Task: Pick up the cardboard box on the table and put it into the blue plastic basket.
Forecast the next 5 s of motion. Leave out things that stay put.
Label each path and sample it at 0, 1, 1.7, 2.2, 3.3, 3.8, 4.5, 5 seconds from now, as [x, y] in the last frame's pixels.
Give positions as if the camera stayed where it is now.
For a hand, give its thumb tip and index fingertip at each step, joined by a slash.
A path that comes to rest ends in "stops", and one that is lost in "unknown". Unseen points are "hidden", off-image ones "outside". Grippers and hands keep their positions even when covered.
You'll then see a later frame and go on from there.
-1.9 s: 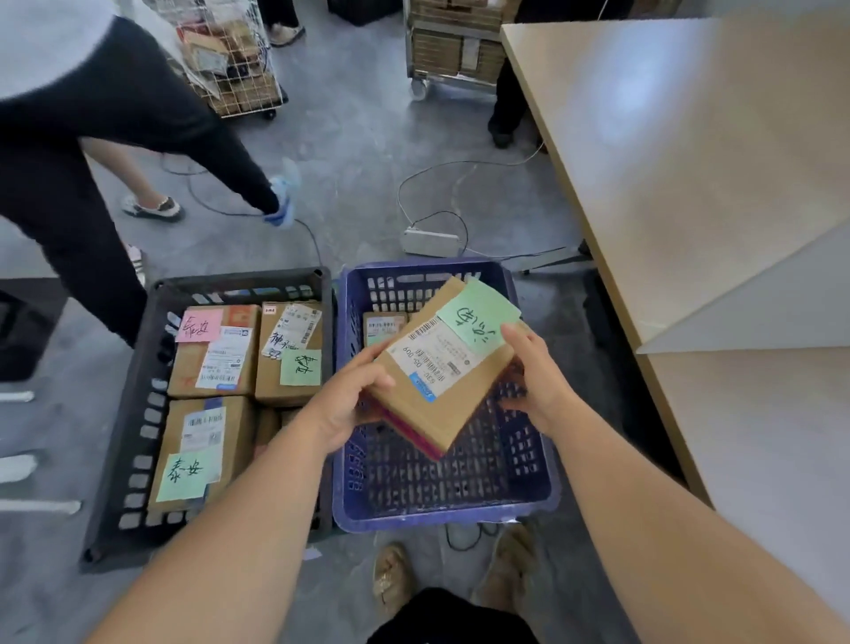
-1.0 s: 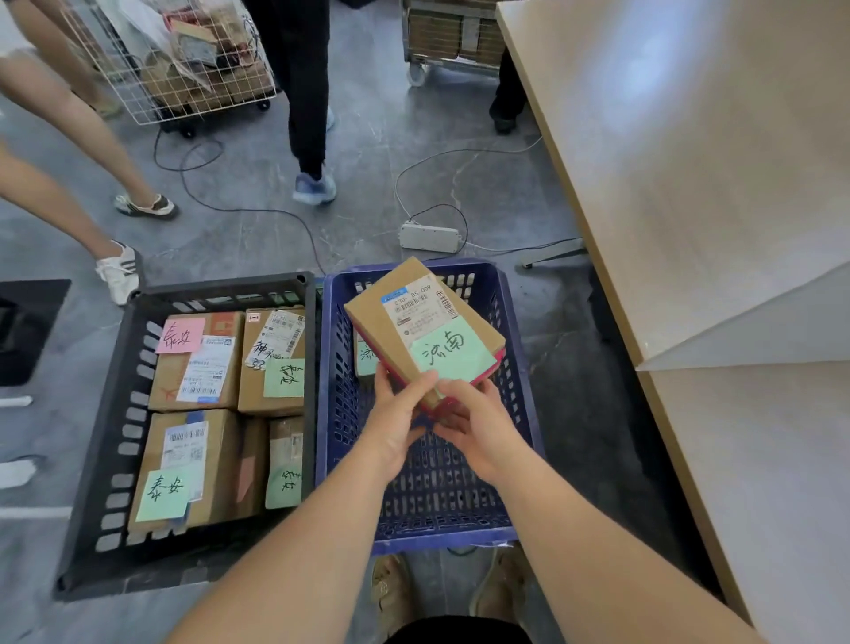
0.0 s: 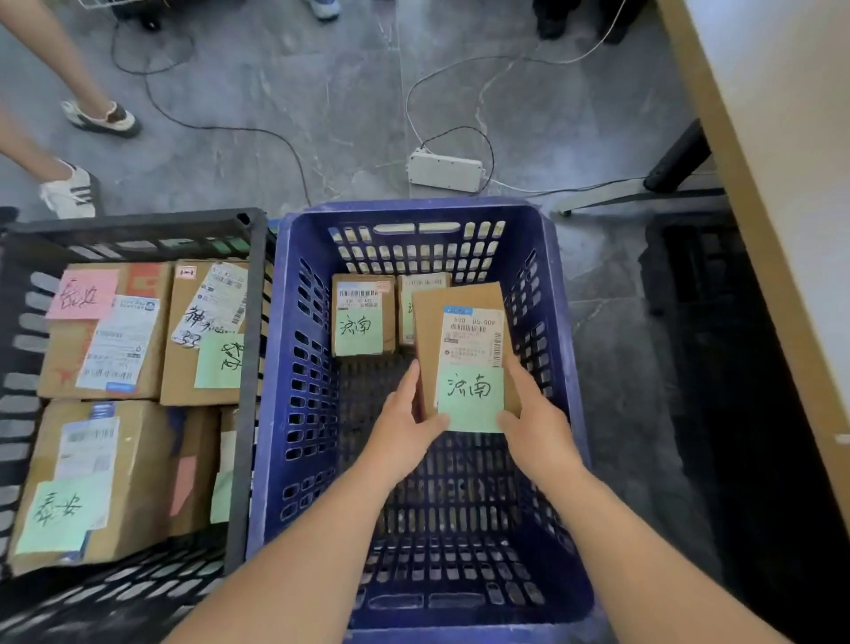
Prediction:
flat cardboard box with pink tape: [466, 355] [379, 418] [377, 411] [369, 390] stops
left hand: [447, 415]/[418, 352] [340, 466]/[321, 417] [343, 457]/[331, 406] [419, 561]/[398, 443] unknown
right hand: [507, 415]/[504, 347] [402, 459]/[408, 395] [416, 471]/[429, 432] [494, 586]/[538, 518] unknown

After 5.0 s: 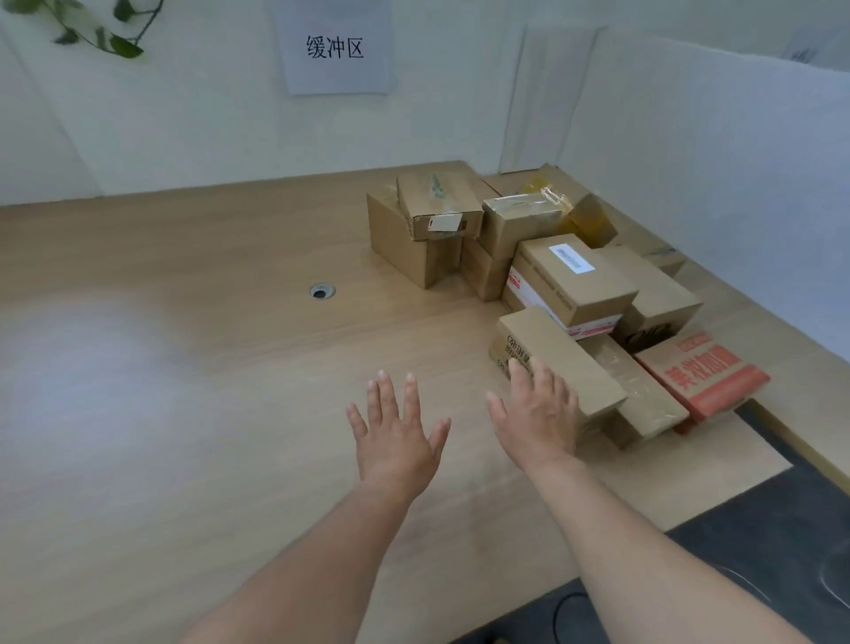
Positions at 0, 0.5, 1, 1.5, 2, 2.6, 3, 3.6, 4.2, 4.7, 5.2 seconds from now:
long narrow cardboard box: [558, 361] [548, 373] [492, 386] [407, 389] [298, 464] outside outside hidden hidden hidden outside
left hand: [442, 412]/[403, 369] [549, 365]/[507, 339] [492, 361]/[465, 364] [391, 346]/[362, 370] [204, 422]/[225, 470] outside unknown
right hand: [493, 388]/[516, 353] [571, 349]/[581, 347] [501, 364]/[510, 361] [423, 383]/[410, 339] [291, 381]/[292, 420] outside unknown

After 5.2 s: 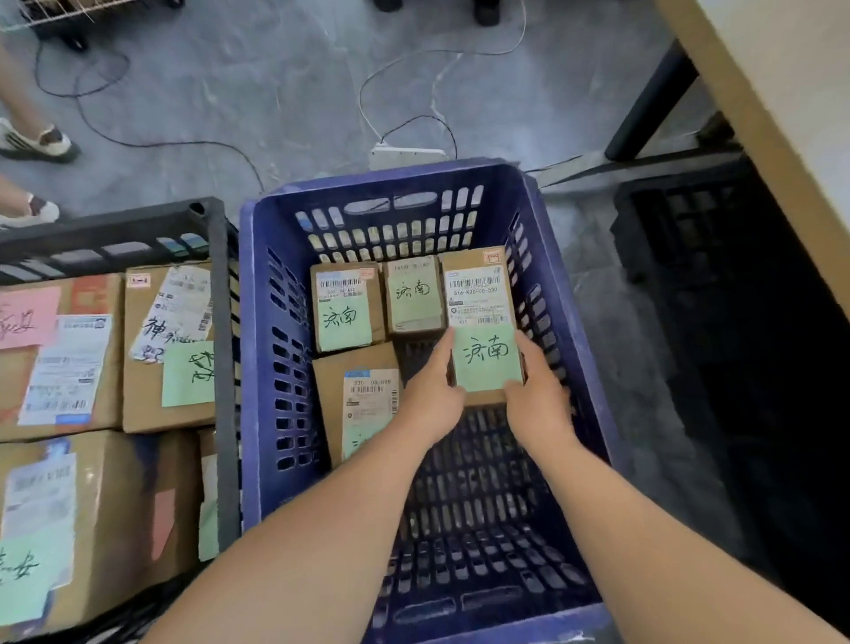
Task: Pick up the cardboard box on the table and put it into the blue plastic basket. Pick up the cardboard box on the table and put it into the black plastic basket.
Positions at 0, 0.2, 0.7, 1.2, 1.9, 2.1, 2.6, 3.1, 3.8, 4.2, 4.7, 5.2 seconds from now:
long narrow cardboard box: [481, 324] [475, 309] [469, 300] stops
left hand: [460, 386]/[450, 321] [456, 365]/[447, 312] [436, 389]/[445, 350] [350, 469]/[381, 404] [480, 511]/[423, 424] outside/[519, 529] unknown
right hand: [517, 381]/[511, 326] [503, 342]/[483, 318] [481, 361]/[489, 323] [411, 438]/[397, 422] [553, 483]/[556, 452] [706, 626]/[697, 540] unknown

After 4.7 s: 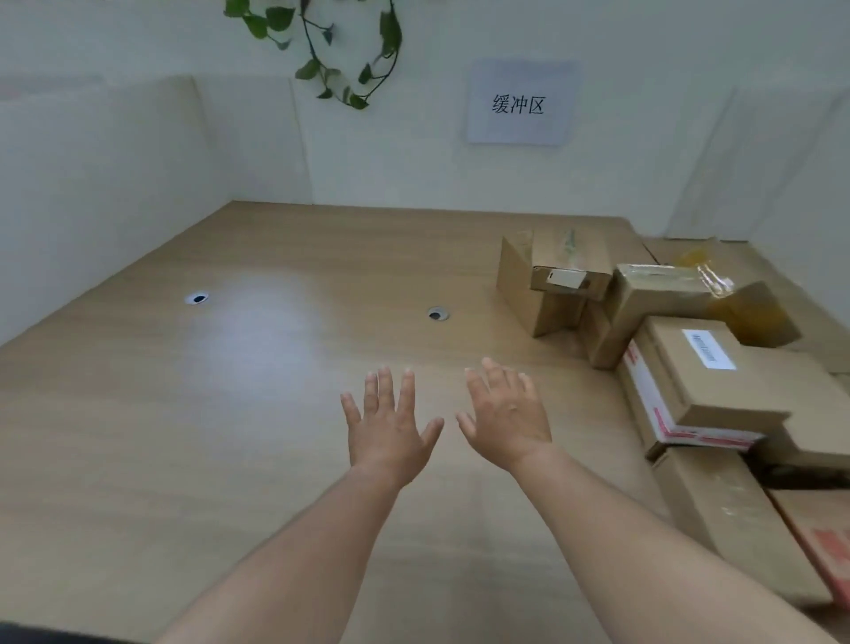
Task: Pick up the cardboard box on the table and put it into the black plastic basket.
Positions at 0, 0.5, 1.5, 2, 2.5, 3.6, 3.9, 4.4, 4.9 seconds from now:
small cardboard box with green-printed tape: [570, 260] [570, 260] [571, 246] [561, 269] [472, 357] [308, 427] [244, 474] [19, 589] outside
left hand: [436, 410]/[402, 364] [528, 413]/[504, 362] [549, 248]/[525, 233] [531, 279]/[527, 266] [454, 362]/[438, 354] [240, 407]/[244, 432] [158, 463]/[184, 479] outside outside
right hand: [456, 409]/[467, 364] [551, 408]/[575, 370] [598, 245]/[607, 268] [577, 287]/[589, 281] [486, 361]/[501, 354] [338, 358]/[343, 389] [269, 390]/[286, 431] [84, 531]/[87, 488] outside

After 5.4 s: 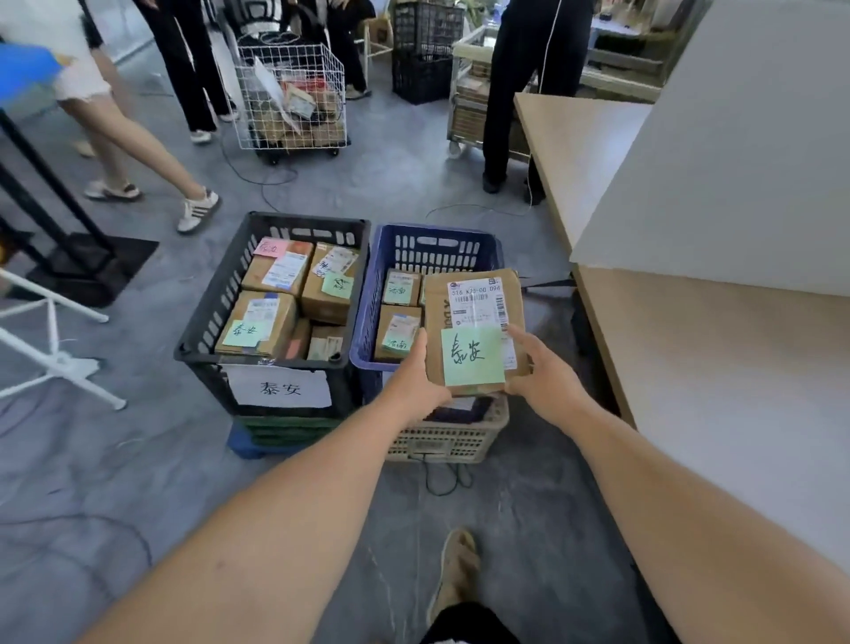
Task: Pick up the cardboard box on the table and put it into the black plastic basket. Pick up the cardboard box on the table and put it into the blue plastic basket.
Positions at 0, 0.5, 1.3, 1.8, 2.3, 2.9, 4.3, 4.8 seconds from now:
small cardboard box with green-printed tape: [474, 331] [387, 278] [304, 320] [321, 334] [325, 345] [322, 334] [322, 334] hidden
left hand: [449, 396]/[417, 326] [374, 326]/[342, 278] [273, 347]/[270, 315] [295, 345]/[304, 334] [291, 373]/[303, 354] [305, 296]/[303, 270] outside/[774, 528] outside
right hand: [505, 382]/[509, 324] [420, 312]/[413, 264] [317, 332]/[322, 315] [326, 353]/[340, 337] [326, 366]/[331, 353] [332, 292]/[339, 283] outside unknown

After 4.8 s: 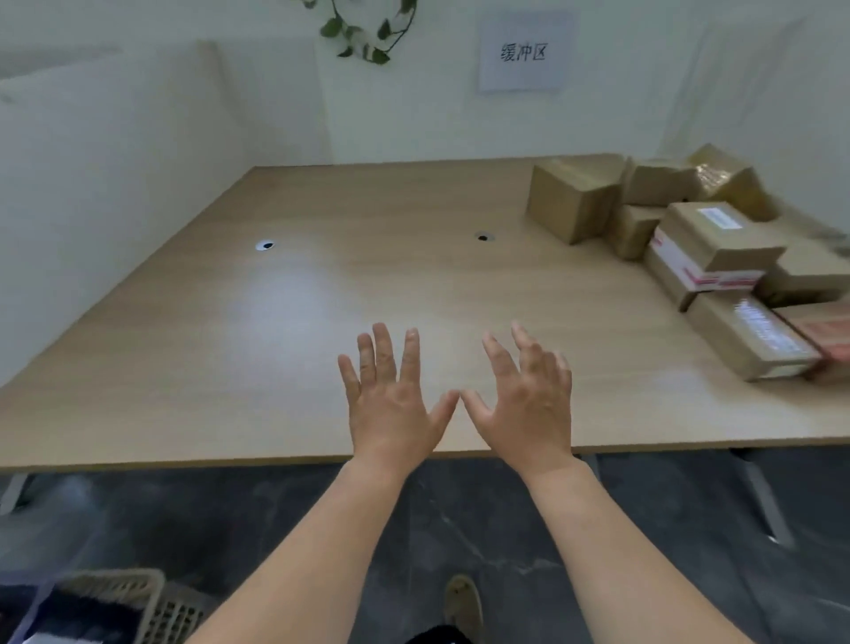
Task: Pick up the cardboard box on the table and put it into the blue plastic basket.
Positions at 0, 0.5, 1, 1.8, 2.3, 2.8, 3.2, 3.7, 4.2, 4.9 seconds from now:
cardboard box with white and red tape: [712, 252] [712, 252] [712, 252] [708, 243] [602, 262] [530, 299] [514, 291] [444, 303] [349, 318] [328, 361]
left hand: [457, 382]/[403, 321] [589, 298]/[553, 249] [658, 296]/[627, 249] [724, 223]/[693, 231] [603, 230]/[581, 249] [531, 282]/[511, 284] [507, 256]/[492, 284] [434, 292]/[417, 295] [343, 314]/[326, 332] [279, 329]/[262, 378]
right hand: [463, 397]/[490, 343] [592, 307]/[623, 270] [673, 294]/[703, 264] [740, 234]/[746, 232] [633, 246]/[632, 242] [557, 281]/[546, 267] [533, 238]/[528, 258] [470, 261]/[476, 272] [398, 303]/[378, 294] [354, 312]/[365, 329]

